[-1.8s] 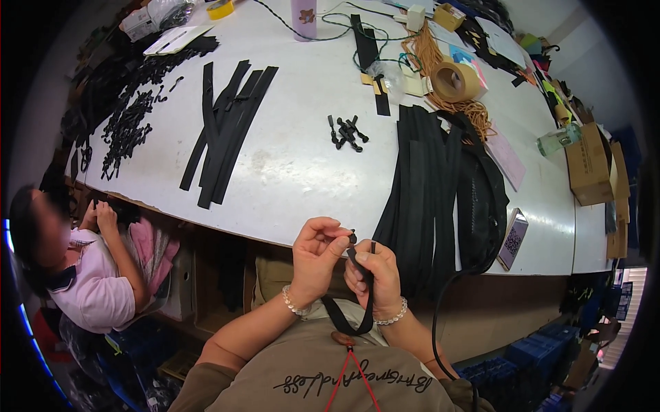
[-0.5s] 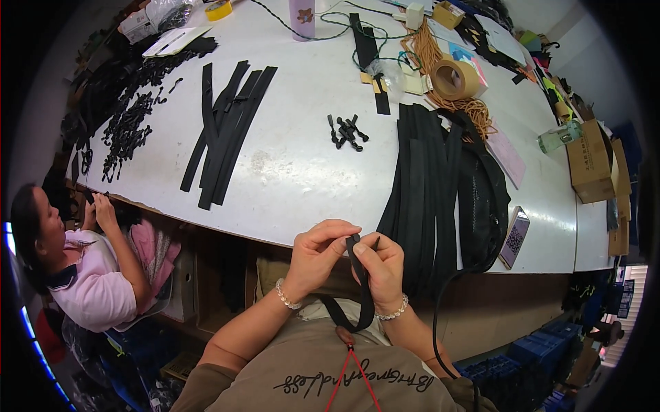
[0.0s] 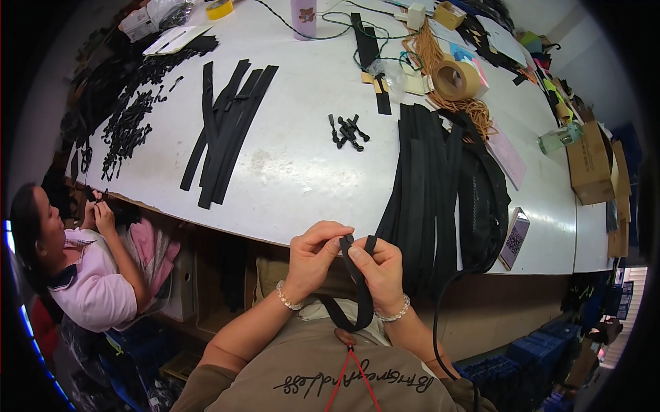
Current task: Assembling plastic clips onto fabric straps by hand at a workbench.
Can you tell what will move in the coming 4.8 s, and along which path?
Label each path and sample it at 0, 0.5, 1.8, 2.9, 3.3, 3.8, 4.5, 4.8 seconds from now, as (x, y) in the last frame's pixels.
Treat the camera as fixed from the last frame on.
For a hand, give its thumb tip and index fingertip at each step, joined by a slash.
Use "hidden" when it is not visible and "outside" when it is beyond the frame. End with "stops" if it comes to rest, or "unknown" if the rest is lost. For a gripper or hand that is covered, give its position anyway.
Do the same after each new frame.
black fabric zipper strap: (356, 327) (356, 325) (346, 320) (329, 321) (326, 319) (322, 328) (314, 325) (316, 325)
small black clip with pull tab: (348, 238) (348, 241) (355, 230) (347, 253) (343, 237) (346, 255) (341, 250) (343, 250)
left hand: (343, 241)/(351, 232) (347, 245)/(356, 236) (346, 231)/(354, 222) (337, 248)/(342, 242) (333, 246)/(337, 234) (336, 254)/(344, 246) (342, 265)/(335, 246) (342, 265)/(336, 243)
right hand: (355, 251)/(351, 252) (354, 251)/(354, 255) (376, 237)/(366, 243) (354, 261)/(358, 269) (364, 250)/(357, 254) (355, 263)/(363, 272) (352, 261)/(352, 251) (349, 260)/(350, 250)

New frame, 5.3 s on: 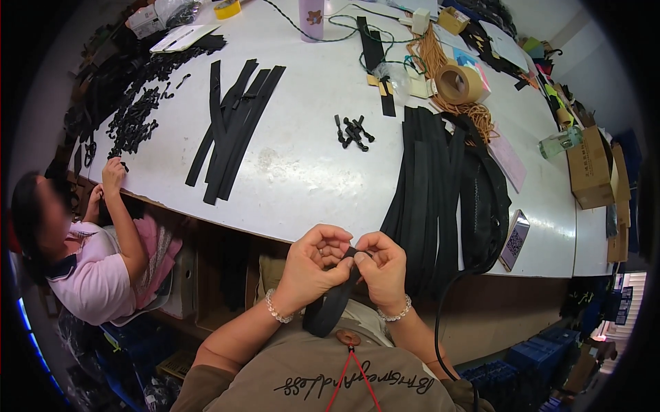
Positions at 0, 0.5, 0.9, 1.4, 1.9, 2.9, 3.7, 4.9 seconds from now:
black fabric zipper strap: (323, 322) (312, 312) (299, 307) (306, 319) (302, 323) (304, 327) (305, 323) (313, 317)
small black clip with pull tab: (351, 251) (348, 238) (333, 228) (336, 248) (337, 257) (337, 267) (341, 257) (348, 251)
left hand: (352, 264)/(348, 239) (342, 246)/(347, 225) (328, 233)/(336, 221) (321, 243)/(331, 237) (326, 255)/(336, 250) (329, 263)/(338, 262) (330, 254)/(336, 249) (342, 257)/(348, 242)
right hand: (354, 257)/(357, 248) (358, 247)/(360, 238) (358, 252)/(348, 253) (350, 253)/(343, 262) (344, 266)/(342, 274) (344, 274)/(347, 284) (343, 267)/(347, 273) (358, 262)/(355, 266)

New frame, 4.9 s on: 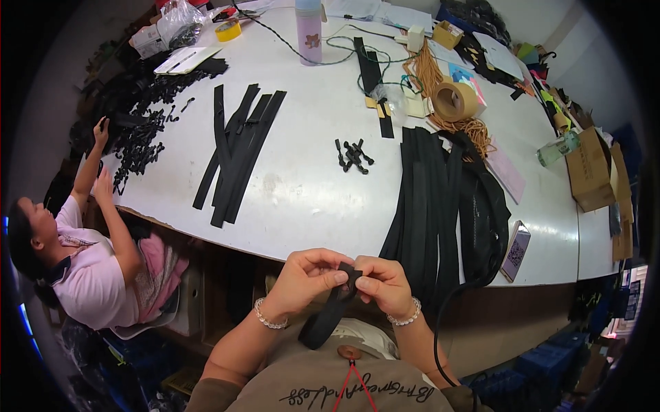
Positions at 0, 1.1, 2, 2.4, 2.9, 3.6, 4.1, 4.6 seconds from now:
left hand: (345, 276)/(350, 262) (345, 295)/(348, 285) (347, 294)/(349, 283) (345, 289)/(345, 282) (344, 291)/(345, 285) (344, 293)/(349, 277) (341, 275)/(345, 263) (342, 282)/(343, 275)
right hand: (360, 281)/(357, 285) (353, 294)/(356, 279) (356, 292)/(355, 281) (356, 288)/(358, 276) (354, 289)/(357, 279) (354, 290)/(361, 276) (349, 284)/(354, 281) (355, 285)/(357, 289)

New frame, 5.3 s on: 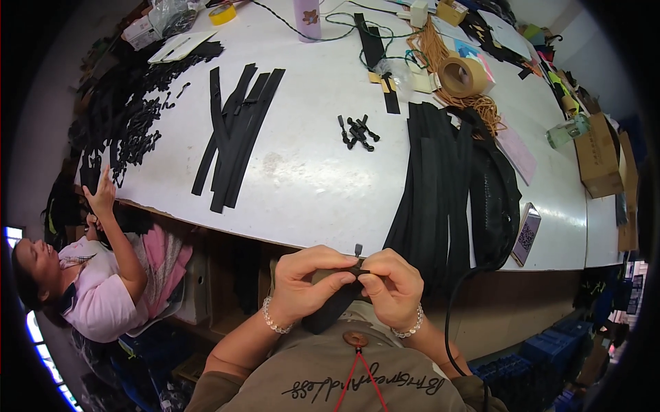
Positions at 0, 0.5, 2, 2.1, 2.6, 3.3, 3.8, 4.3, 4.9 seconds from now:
small black clip with pull tab: (358, 257) (359, 257) (357, 267) (357, 265) (364, 267) (358, 271) (361, 266) (351, 275) (354, 263)
left hand: (351, 276)/(349, 268) (344, 278)/(342, 274) (348, 281)/(347, 272) (346, 282)/(345, 275) (346, 283)/(343, 281) (352, 280)/(357, 264) (354, 275)/(358, 261) (344, 282)/(344, 276) (350, 267)/(351, 267)

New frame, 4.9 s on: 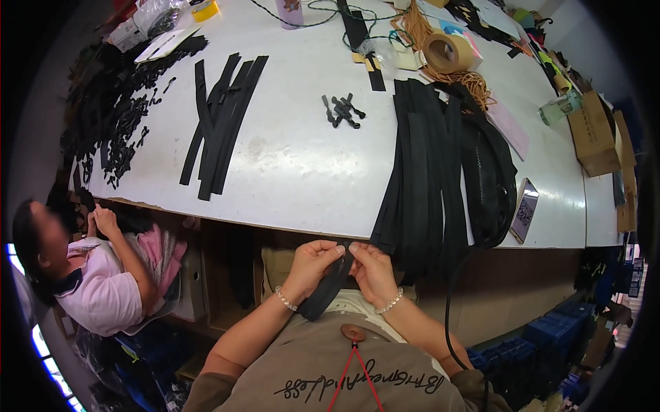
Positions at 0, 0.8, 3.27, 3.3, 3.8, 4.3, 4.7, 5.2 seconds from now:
black fabric zipper strap: (318, 304) (322, 302) (324, 309) (324, 308) (322, 309) (314, 313) (329, 284) (334, 268)
small black clip with pull tab: (346, 245) (346, 244) (345, 246) (345, 246) (343, 246) (342, 252) (337, 210) (346, 237)
left hand: (342, 249)/(343, 249) (341, 243)/(343, 245) (342, 244)/(344, 247) (342, 244)/(344, 247) (342, 242)/(342, 243) (335, 251)/(338, 247) (329, 229)/(325, 222) (332, 270)/(327, 268)
right hand: (354, 247)/(353, 248) (355, 243)/(357, 247) (353, 245)/(351, 249) (353, 245)/(352, 248) (349, 243)/(348, 244) (347, 261)/(344, 258) (352, 228)/(349, 218) (357, 260)/(351, 252)

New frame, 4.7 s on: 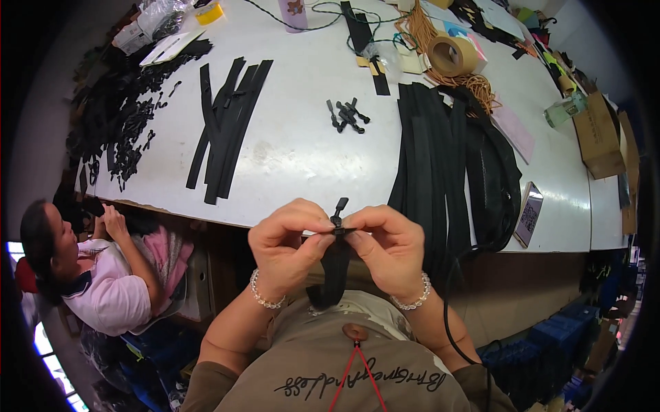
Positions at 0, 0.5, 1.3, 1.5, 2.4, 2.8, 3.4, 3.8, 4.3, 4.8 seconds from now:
black fabric zipper strap: (330, 288) (335, 274) (345, 276) (345, 274) (342, 273) (339, 275) (347, 278) (348, 279) (343, 275) (345, 269)
small black clip with pull tab: (338, 216) (346, 243) (353, 253) (352, 248) (352, 250) (351, 250) (351, 264) (354, 265) (352, 259) (354, 252)
left hand: (330, 235)/(327, 228) (333, 275)/(328, 273) (348, 254)/(351, 255) (348, 249)/(352, 250) (348, 249)/(350, 252) (345, 252)/(347, 251) (342, 276)/(343, 272) (342, 277)/(344, 274) (345, 256)/(348, 257) (349, 251)/(353, 253)
right hand: (353, 234)/(350, 224) (357, 265)/(351, 258) (363, 254)/(362, 256) (362, 250)/(362, 254) (359, 250)/(361, 255) (359, 248)/(359, 251) (358, 276)/(361, 269) (359, 279)/(362, 272) (359, 255)/(359, 258) (362, 249)/(362, 253)

